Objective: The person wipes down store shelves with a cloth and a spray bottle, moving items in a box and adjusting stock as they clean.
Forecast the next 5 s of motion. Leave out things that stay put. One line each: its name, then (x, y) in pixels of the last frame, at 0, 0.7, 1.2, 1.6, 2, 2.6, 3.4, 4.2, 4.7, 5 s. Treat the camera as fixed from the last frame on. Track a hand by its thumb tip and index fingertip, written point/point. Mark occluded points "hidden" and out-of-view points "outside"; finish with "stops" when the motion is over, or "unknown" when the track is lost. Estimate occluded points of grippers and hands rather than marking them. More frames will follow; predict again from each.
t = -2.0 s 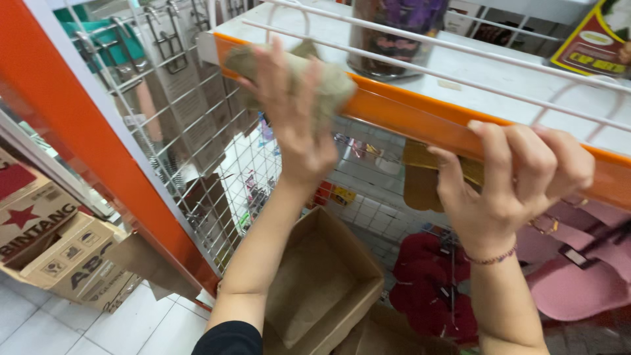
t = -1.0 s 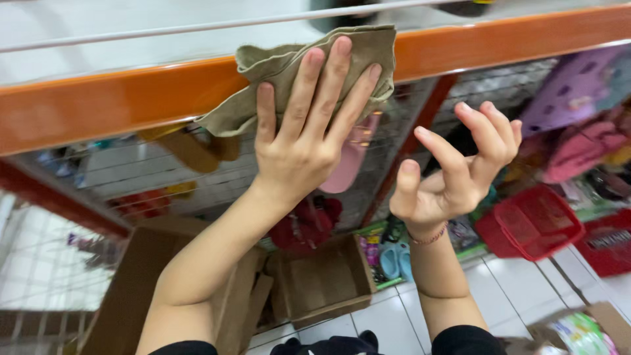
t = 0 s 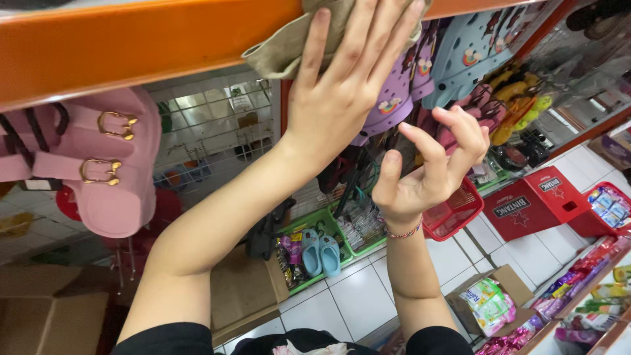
olive green cloth: (320, 35) (413, 238) (413, 354) outside outside outside hidden hidden hidden hidden
checkered cloth: hidden hidden outside outside outside (449, 354) (492, 341) (109, 168) (221, 41) (334, 4)
left hand: (365, 63)/(403, 13) (391, 257)/(418, 230) (405, 345)/(423, 324) outside outside (427, 351)/(423, 346) outside/(513, 339) (129, 185)/(143, 147) (226, 78)/(245, 37) (327, 53)/(337, 9)
right hand: (387, 150)/(405, 126) (413, 249)/(410, 203) (397, 347)/(411, 345) outside outside outside outside (389, 197)/(402, 158) (376, 78)/(397, 42) (404, 55)/(425, 24)

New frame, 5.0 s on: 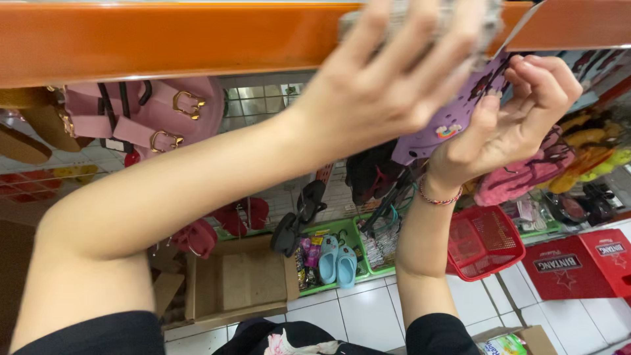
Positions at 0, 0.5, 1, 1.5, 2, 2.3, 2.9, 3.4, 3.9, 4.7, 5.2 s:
checkered cloth: (429, 30) (416, 11) (389, 21) (489, 27) (441, 68) (304, 96) (67, 67) (175, 57) outside hidden hidden
left hand: (408, 76)/(430, 35) (370, 88)/(390, 42) (355, 88)/(370, 42) (446, 82)/(474, 37) (399, 122)/(452, 92) (249, 93)/(285, 61) (93, 116)/(32, 23) (176, 96)/(185, 50) outside unknown
right hand: (491, 91)/(523, 63) (429, 65)/(478, 26) (424, 92)/(478, 48) (520, 133)/(553, 106) (467, 101)/(510, 90) (361, 74)/(385, 36) (280, 76)/(296, 53) (278, 65)/(302, 53) outside outside outside

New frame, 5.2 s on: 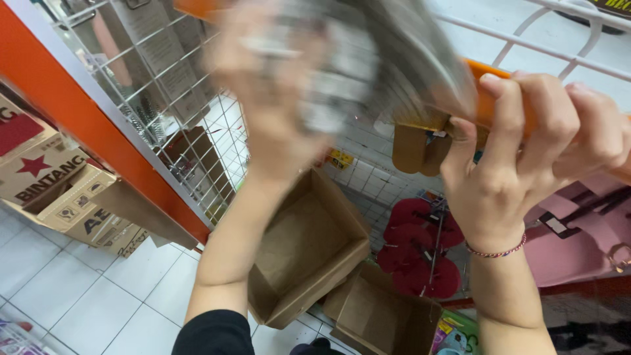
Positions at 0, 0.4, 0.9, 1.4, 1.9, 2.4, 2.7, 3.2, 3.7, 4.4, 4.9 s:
checkered cloth: (355, 64) (307, 61) (528, 120) outside outside outside outside outside outside outside outside
left hand: (338, 82)/(312, 32) (335, 81)/(282, 29) (509, 155)/(552, 116) outside outside outside outside outside outside outside outside
right hand: (473, 134)/(493, 101) (470, 124)/(501, 74) (533, 202)/(537, 175) outside outside outside outside outside outside outside outside

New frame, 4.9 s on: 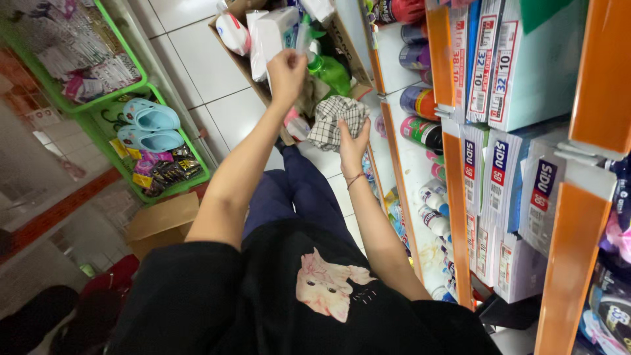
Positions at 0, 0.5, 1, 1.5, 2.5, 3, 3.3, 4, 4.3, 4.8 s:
checkered cloth: (338, 121) (306, 73) (300, 71) stops
green spray bottle: (328, 71) (247, 56) (139, 161) outside hidden hidden hidden hidden hidden hidden
left hand: (304, 55)/(299, 56) (236, 88)/(229, 71) (134, 202)/(43, 180) outside unknown
right hand: (341, 119)/(360, 108) (300, 76)/(345, 57) (170, 171)/(123, 111) outside unknown

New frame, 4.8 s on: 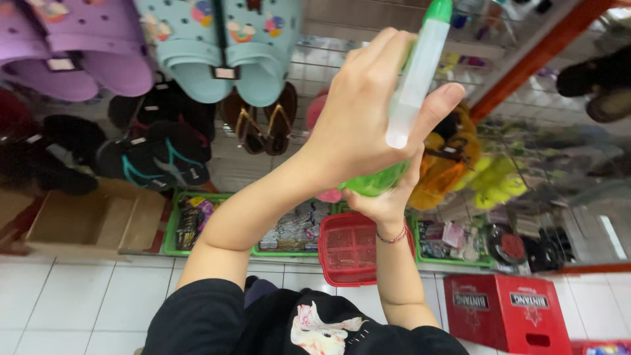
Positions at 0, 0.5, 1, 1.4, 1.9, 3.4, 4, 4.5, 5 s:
green spray bottle: (380, 163) (255, 132) (115, 121) (139, 139) (344, 140) (322, 241) (221, 322) (222, 354) (219, 353)
left hand: (454, 97)/(419, 72) (194, 30)/(172, 18) outside outside (358, 87)/(318, 33) (388, 217)/(354, 185) outside outside outside
right hand: (344, 186)/(400, 136) (211, 167)/(242, 88) (52, 165)/(49, 66) (66, 169)/(76, 88) (292, 183)/(306, 139) (329, 268)/(348, 212) outside/(197, 320) outside outside

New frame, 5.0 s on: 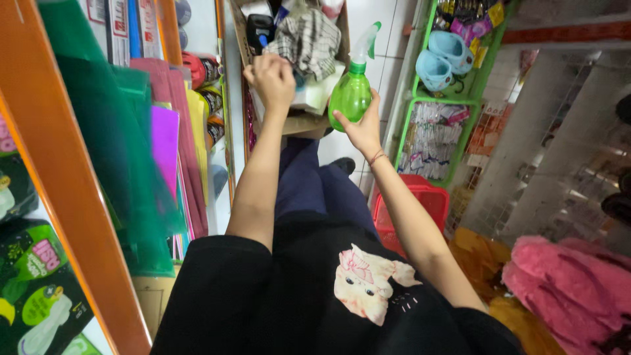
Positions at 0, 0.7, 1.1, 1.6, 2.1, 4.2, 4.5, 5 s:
olive green cloth: hidden (298, 27) (252, 44) (302, 83) (438, 126) hidden outside outside
green spray bottle: (351, 97) (337, 80) (324, 76) (270, 48) (270, 48) hidden hidden hidden
left hand: (285, 63)/(285, 66) (289, 54)/(287, 46) (261, 56)/(244, 45) (282, 62)/(292, 67) (428, 86)/(432, 86) unknown
right hand: (336, 113)/(370, 87) (327, 96)/(359, 65) (315, 98)/(348, 63) (338, 63)/(310, 69) (484, 132)/(477, 117) outside outside outside

